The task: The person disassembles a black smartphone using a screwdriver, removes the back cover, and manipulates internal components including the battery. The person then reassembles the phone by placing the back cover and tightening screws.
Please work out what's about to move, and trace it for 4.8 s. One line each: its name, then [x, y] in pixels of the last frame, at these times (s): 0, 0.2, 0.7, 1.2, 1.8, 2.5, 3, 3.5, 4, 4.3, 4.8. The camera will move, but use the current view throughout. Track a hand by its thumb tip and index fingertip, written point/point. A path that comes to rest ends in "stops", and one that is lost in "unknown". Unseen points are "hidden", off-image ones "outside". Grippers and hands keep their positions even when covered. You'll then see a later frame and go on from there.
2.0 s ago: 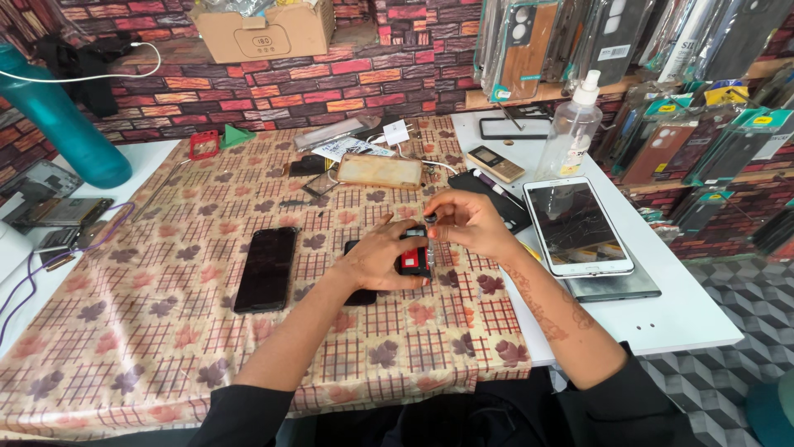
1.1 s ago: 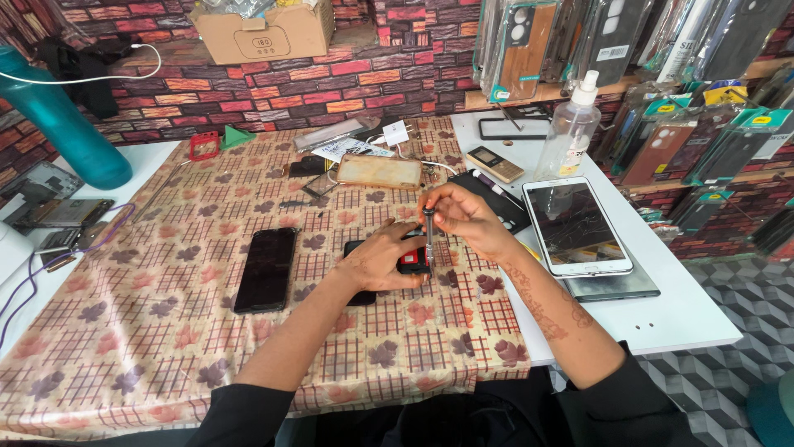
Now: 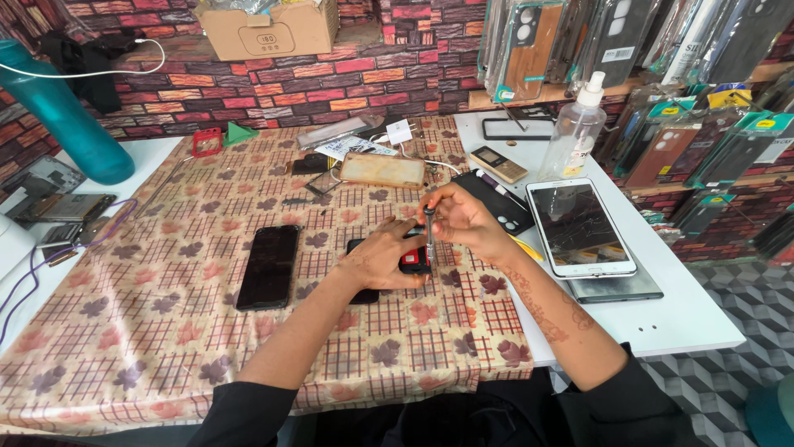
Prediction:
small precision screwdriver: [429, 228] [432, 230] [433, 231] [436, 230] [437, 226] [408, 242] stops
left hand: [422, 281]/[426, 237] [421, 281]/[427, 239] [420, 282]/[426, 239] [419, 283]/[427, 239] [421, 287]/[427, 241] [400, 259]/[406, 235] stops
right hand: [435, 230]/[436, 209] [435, 225]/[439, 206] [432, 229]/[438, 209] [435, 231]/[439, 205] [441, 221]/[445, 201] [415, 237]/[420, 222] [413, 239]/[415, 225] [405, 249]/[412, 224] [403, 257]/[405, 229] [406, 248]/[404, 225] [408, 247]/[412, 223]

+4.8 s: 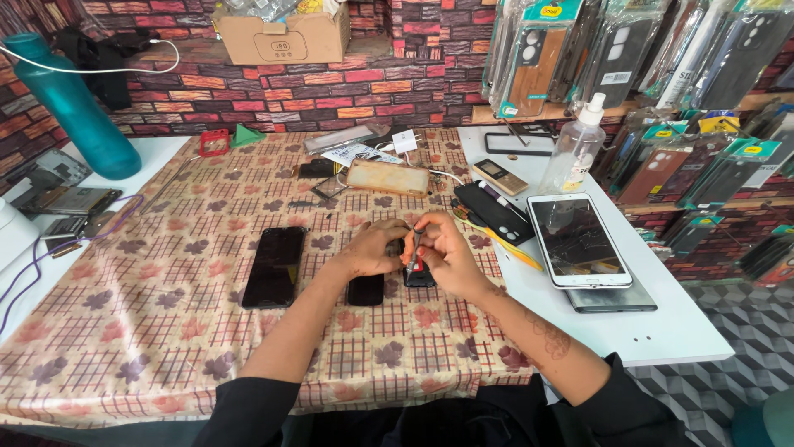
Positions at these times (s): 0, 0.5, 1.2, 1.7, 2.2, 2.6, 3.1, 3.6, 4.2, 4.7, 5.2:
small precision screwdriver: [414, 250] [411, 249] [415, 242] [415, 239] [408, 250] [407, 250] [407, 247] [406, 243] [408, 243] [408, 243] [440, 216]
left hand: [401, 268]/[411, 236] [399, 265]/[406, 247] [402, 261]/[409, 232] [396, 278]/[408, 256] [397, 286]/[405, 256] [397, 285]/[406, 255] [395, 282]/[405, 253] [395, 282]/[411, 245] [395, 283]/[409, 245] [393, 285]/[409, 247] [396, 282]/[410, 227]
right hand: [413, 250]/[418, 227] [409, 251]/[413, 228] [413, 246]/[425, 224] [417, 242]/[426, 223] [407, 253]/[409, 232] [407, 253]/[408, 233] [407, 251]/[410, 230] [401, 250]/[409, 225] [406, 245]/[409, 222] [406, 247]/[411, 223] [445, 212]/[465, 187]

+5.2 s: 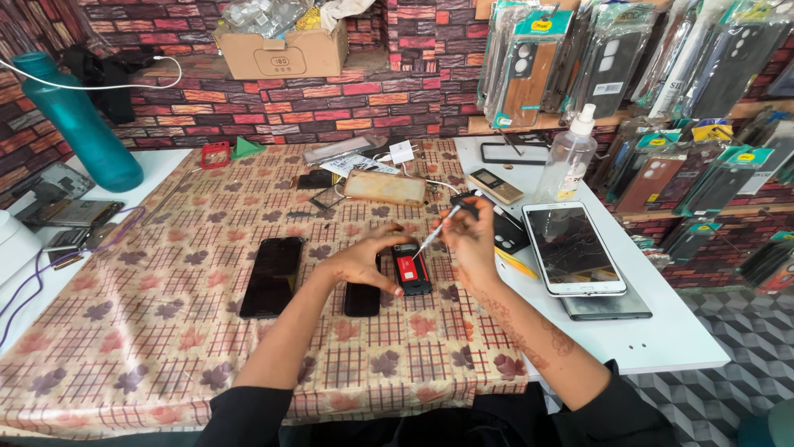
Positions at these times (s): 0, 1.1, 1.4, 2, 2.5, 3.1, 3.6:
black phone with exposed red battery: [411, 268] [407, 266] [409, 265] [408, 265] [409, 268] [407, 291] [407, 291]
small precision screwdriver: [438, 230] [449, 221] [448, 223] [446, 226] [446, 227] [424, 239] [430, 236]
left hand: [396, 295]/[409, 240] [409, 265]/[417, 229] [411, 265]/[419, 227] [409, 265]/[418, 227] [412, 257]/[418, 230] [408, 253]/[410, 240] [382, 278]/[387, 254]
right hand: [443, 225]/[462, 201] [444, 225]/[472, 216] [445, 226]/[471, 218] [440, 229]/[464, 222] [437, 229]/[462, 223] [431, 241]/[428, 226] [433, 235]/[435, 217]

